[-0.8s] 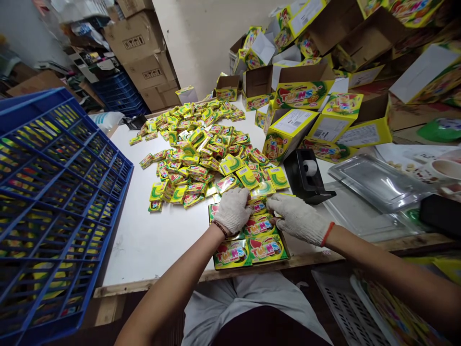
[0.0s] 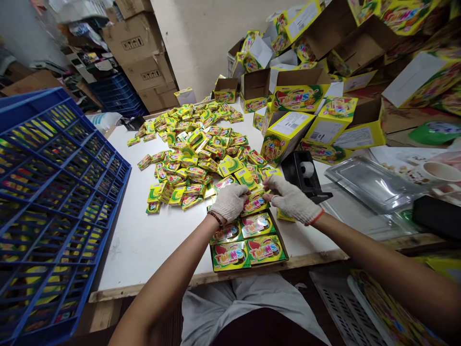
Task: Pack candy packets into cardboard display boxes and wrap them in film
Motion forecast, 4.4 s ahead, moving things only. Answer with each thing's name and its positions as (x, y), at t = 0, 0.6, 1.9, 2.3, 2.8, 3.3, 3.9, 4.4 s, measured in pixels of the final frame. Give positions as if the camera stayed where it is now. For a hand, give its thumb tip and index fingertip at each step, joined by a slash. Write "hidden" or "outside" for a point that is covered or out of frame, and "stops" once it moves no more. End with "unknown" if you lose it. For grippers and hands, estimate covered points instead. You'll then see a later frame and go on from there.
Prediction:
yellow-green candy packet: hidden (227, 186) (227, 186) (227, 186) (227, 186) (232, 182) (270, 239) (274, 249)
yellow-green candy packet: (285, 215) (285, 215) (285, 215) (285, 215) (285, 215) (290, 205) (302, 202) (268, 216)
left hand: (244, 196)/(248, 195) (264, 235)/(256, 236) (261, 240)/(262, 229) (265, 246)/(264, 232) (266, 251)/(265, 241) (235, 189)/(231, 186) (264, 247)/(263, 221) (268, 264)/(268, 244)
right hand: (265, 195)/(264, 188) (265, 217)/(258, 201) (261, 208)/(256, 206) (257, 212)/(255, 209) (259, 227)/(250, 214) (276, 197)/(281, 191) (293, 202)/(293, 185) (269, 223)/(269, 204)

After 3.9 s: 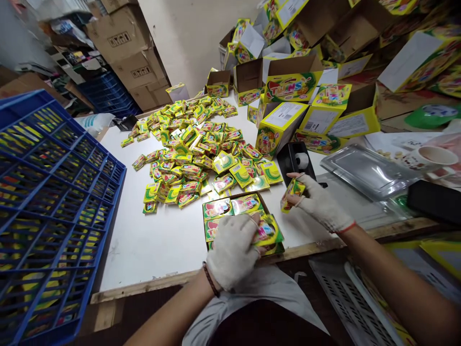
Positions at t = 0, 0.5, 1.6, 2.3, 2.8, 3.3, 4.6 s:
yellow-green candy packet: (264, 233) (269, 243) (260, 244) stops
yellow-green candy packet: (292, 195) (258, 210) (248, 221) stops
yellow-green candy packet: hidden hidden (257, 174) (246, 200) (239, 204) stops
left hand: (259, 241)/(257, 215) (264, 258)/(263, 238) (271, 251)/(267, 225) (275, 251)/(267, 225) (276, 253)/(268, 228) (242, 234)/(242, 217) (228, 216)/(220, 199)
right hand: (287, 195)/(287, 178) (263, 218)/(263, 198) (253, 178)/(249, 173) (250, 198)/(243, 187) (244, 198)/(238, 196) (255, 193)/(244, 180) (347, 166)/(353, 160)

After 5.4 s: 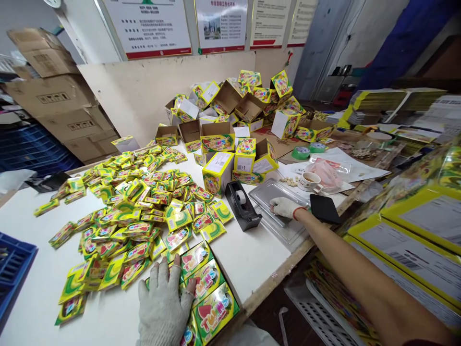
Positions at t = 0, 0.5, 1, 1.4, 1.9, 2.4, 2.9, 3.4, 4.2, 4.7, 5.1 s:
clear plastic film cover: (275, 199) (264, 193) (182, 282) (195, 295) (192, 296) (194, 293) (194, 294) (195, 293) (194, 293) (194, 294) (192, 296)
strip of clear tape: hidden hidden hidden hidden hidden hidden (257, 214) (243, 230) (219, 257) hidden hidden
left hand: (186, 278)/(176, 258) (159, 272)/(152, 248) (137, 266)/(138, 273) (146, 280)/(155, 283) (223, 277)/(215, 249) (236, 286)/(217, 250) (237, 287)/(216, 249) (235, 287)/(216, 249) (216, 271)/(216, 246) outside/(215, 311) outside/(199, 336)
right hand: (265, 204)/(267, 203) (278, 186)/(286, 194) (187, 243)/(189, 239) (204, 246)/(198, 242) (230, 302)/(224, 274) (260, 228)/(259, 228) (255, 214)/(257, 217) unknown

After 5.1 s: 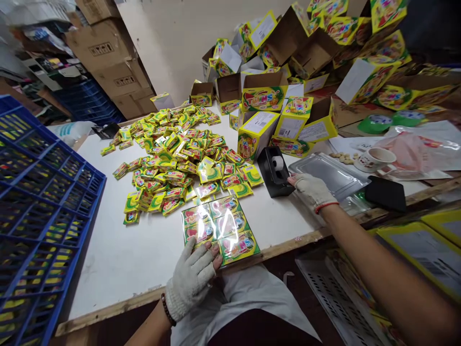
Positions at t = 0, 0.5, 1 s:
clear plastic film cover: (219, 231) (217, 233) (211, 240)
strip of clear tape: (288, 179) (293, 198) hidden
left hand: (210, 270)/(223, 257) (190, 276)/(200, 270) (184, 281)/(192, 278)
right hand: (288, 178)/(287, 181) (291, 195)/(292, 202) unknown

